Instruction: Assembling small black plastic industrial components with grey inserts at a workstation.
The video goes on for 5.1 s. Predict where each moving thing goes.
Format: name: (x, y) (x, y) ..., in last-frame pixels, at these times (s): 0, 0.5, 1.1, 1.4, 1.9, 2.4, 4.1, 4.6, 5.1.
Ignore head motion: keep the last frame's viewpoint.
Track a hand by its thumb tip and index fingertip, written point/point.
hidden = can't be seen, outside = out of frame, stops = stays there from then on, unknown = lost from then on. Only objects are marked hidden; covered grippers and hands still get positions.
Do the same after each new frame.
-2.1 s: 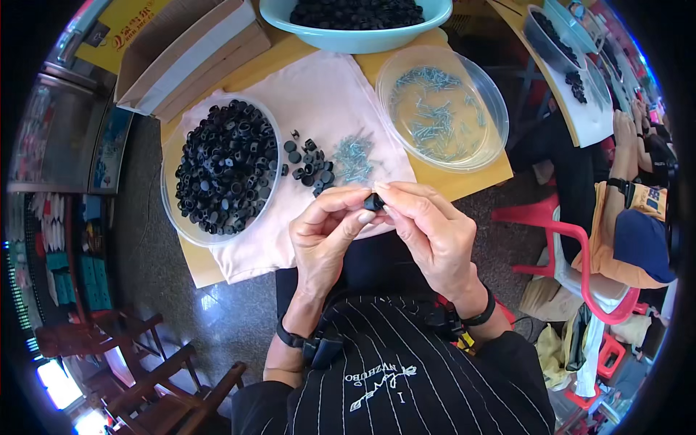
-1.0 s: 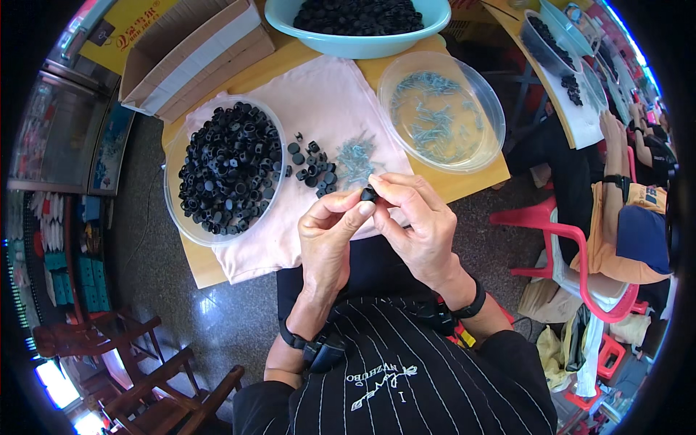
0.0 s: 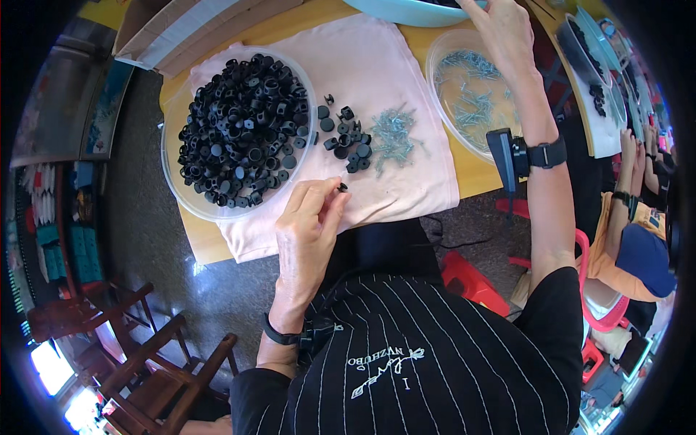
small black plastic insert: (343, 187) (357, 188) (420, 185) (418, 185) (426, 177) (424, 171) (417, 186) (415, 186) (409, 206)
round black plastic cap: hidden hidden hidden hidden hidden hidden hidden (348, 117) (380, 177)
left hand: (343, 198)/(338, 181) (356, 197)/(353, 181) (389, 181)/(391, 161) (380, 160)/(384, 150) (384, 164)/(386, 152) (385, 159)/(385, 154) (343, 123)/(342, 106) (346, 131)/(348, 112) (364, 185)/(372, 164)
right hand: outside (389, 189)/(381, 175) (423, 197)/(426, 183) (424, 194)/(426, 184) (439, 185)/(426, 169) (438, 178)/(424, 161) (427, 192)/(416, 180) (424, 194)/(415, 180) (418, 219)/(413, 194)

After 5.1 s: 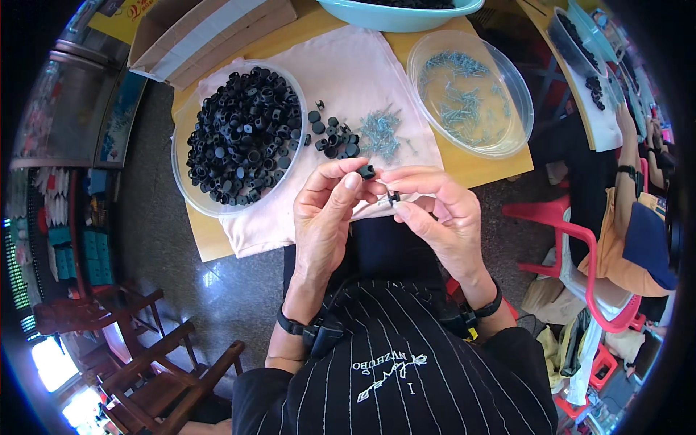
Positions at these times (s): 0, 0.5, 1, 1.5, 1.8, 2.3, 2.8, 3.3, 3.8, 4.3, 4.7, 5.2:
small black plastic insert: (394, 197) (397, 193) (400, 181) (394, 179) (386, 179) (381, 183) (381, 183) (379, 185) (383, 182) stops
round black plastic cap: (367, 172) (375, 181) (376, 190) (364, 184) (361, 184) (362, 183) (372, 187) (371, 187) (377, 186) stops
left hand: (351, 179)/(359, 160) (372, 195)/(369, 171) (373, 202)/(368, 176) (359, 198)/(352, 175) (357, 198)/(347, 175) (359, 198)/(348, 175) (367, 201)/(363, 179) (365, 202)/(363, 181) (372, 202)/(365, 178) (376, 200)/(369, 184) stops
right hand: (403, 210)/(397, 185) (410, 199)/(399, 180) (418, 184)/(398, 169) (403, 191)/(398, 170) (393, 193)/(392, 173) (387, 198)/(389, 174) (390, 194)/(390, 175) (393, 195)/(390, 173) (394, 193)/(395, 175) (390, 198)/(393, 171) (390, 197)/(392, 176) (389, 194)/(387, 168)

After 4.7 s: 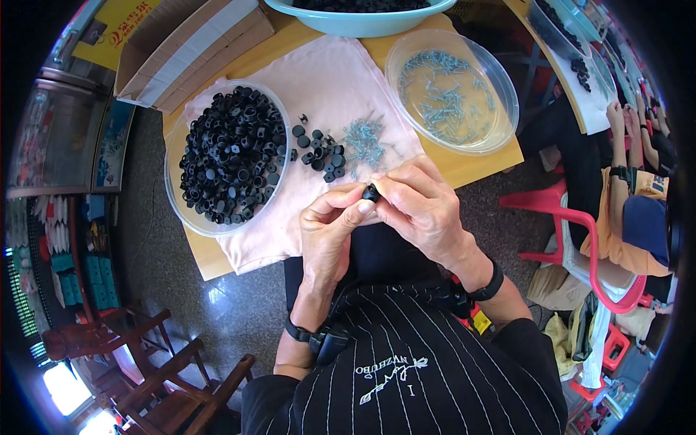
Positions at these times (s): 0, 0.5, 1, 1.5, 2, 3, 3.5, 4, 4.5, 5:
round black plastic cap: (370, 194) (367, 191) (371, 186) (397, 61) outside hidden hidden hidden hidden hidden
round black plastic cap: hidden hidden hidden hidden hidden (309, 184) (307, 185) (307, 185) (318, 184) (308, 166)
left hand: (365, 208)/(359, 192) (362, 204)/(358, 191) (362, 199)/(362, 184) (302, 200)/(299, 184) (269, 215)/(264, 202) (297, 144)/(292, 133) (210, 150)/(193, 140) (168, 146)/(176, 140) (197, 120)/(200, 116) (184, 113)/(185, 110)
right hand: (379, 203)/(378, 182) (377, 200)/(372, 176) (378, 201)/(378, 177) (398, 78)/(404, 60) (380, 4)/outside (330, 193)/(320, 179) (329, 136)/(320, 101) (324, 76)/(311, 60) (341, 62)/(338, 57) (325, 60)/(322, 50)

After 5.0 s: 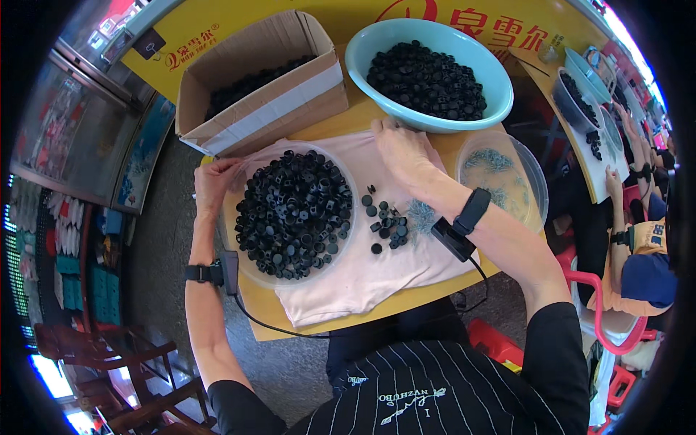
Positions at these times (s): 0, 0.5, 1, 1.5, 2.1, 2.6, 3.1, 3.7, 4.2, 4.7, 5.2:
small black plastic insert: hidden hidden hidden hidden hidden (421, 277) (440, 258) (438, 257) (442, 266) (438, 277) (434, 281)
left hand: (238, 165)/(238, 161) (213, 180)/(219, 182) (223, 267)/(221, 256) (368, 273)/(367, 260) (386, 247)/(381, 239) (412, 286)/(413, 271) (407, 258)/(403, 250) (405, 257)/(403, 252) (429, 281)/(425, 279) (424, 289)/(423, 291) (430, 290)/(425, 286)
right hand: (386, 141)/(384, 131) (346, 104)/(338, 82) (313, 72)/(322, 61) (404, 230)/(409, 222) (445, 271)/(446, 263) (436, 279)/(421, 272) (444, 266)/(445, 256) (444, 266)/(444, 252) (456, 267)/(441, 258) (447, 282)/(437, 270) (443, 287)/(434, 275)

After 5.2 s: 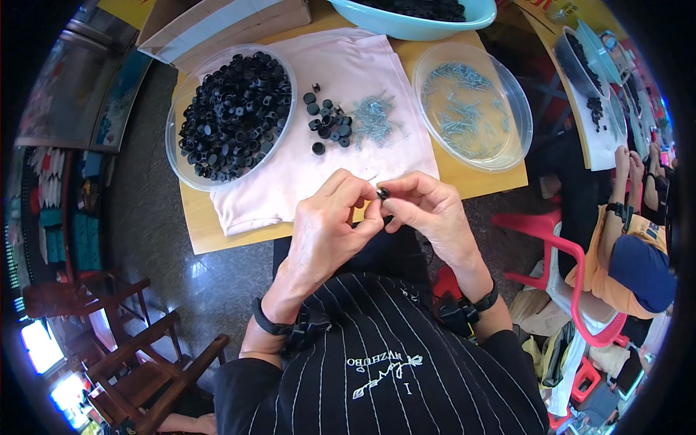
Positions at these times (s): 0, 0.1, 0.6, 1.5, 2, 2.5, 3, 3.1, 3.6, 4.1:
small black plastic insert: (383, 194) (388, 188) (386, 180) (395, 189) (384, 188) (382, 186) stops
round black plastic cap: (319, 148) (319, 148) (319, 151) (383, 195) (366, 190) (369, 186) (372, 185) (371, 184) (375, 182) (380, 186)
left hand: (377, 204)/(370, 197) (377, 203)/(371, 190) (322, 162)/(314, 146) (379, 210)/(371, 181) (353, 196)/(358, 173) (360, 197)/(358, 172) (365, 198)/(362, 173) (364, 197)/(362, 173) (368, 195)/(367, 171) (373, 198)/(368, 182)
right hand: (393, 201)/(384, 187) (398, 195)/(389, 181) (396, 186)/(387, 170) (403, 202)/(400, 179) (394, 203)/(393, 178) (390, 198)/(389, 174) (393, 195)/(391, 175) (392, 196)/(390, 175) (393, 188)/(387, 170) (384, 196)/(385, 168)

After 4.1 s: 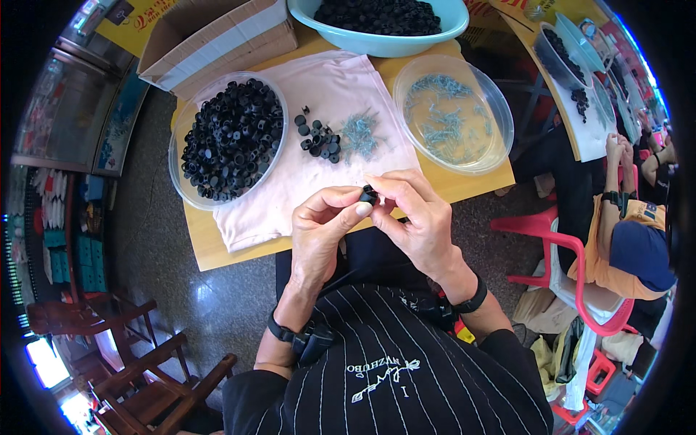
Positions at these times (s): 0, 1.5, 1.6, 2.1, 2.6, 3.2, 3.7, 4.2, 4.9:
small black plastic part: hidden (308, 146) (308, 147) (323, 170) stops
small black plastic insert: hidden hidden hidden (334, 174) (365, 168) (377, 181) (375, 179) stops
left hand: (363, 209)/(358, 193) (309, 157)/(303, 139) (309, 157)/(304, 140) (325, 176)/(320, 170) (333, 171)/(331, 158) (344, 170)/(340, 162) (341, 171)/(339, 166) (348, 173)/(344, 164) (346, 174)/(344, 170)
right hand: (374, 206)/(371, 179) (407, 28)/(418, 13) (403, 43)/(411, 27) (350, 176)/(352, 161) (369, 177)/(370, 167) (378, 191)/(378, 175) (362, 167)/(358, 158) (359, 167)/(359, 164) (356, 164)/(357, 166)

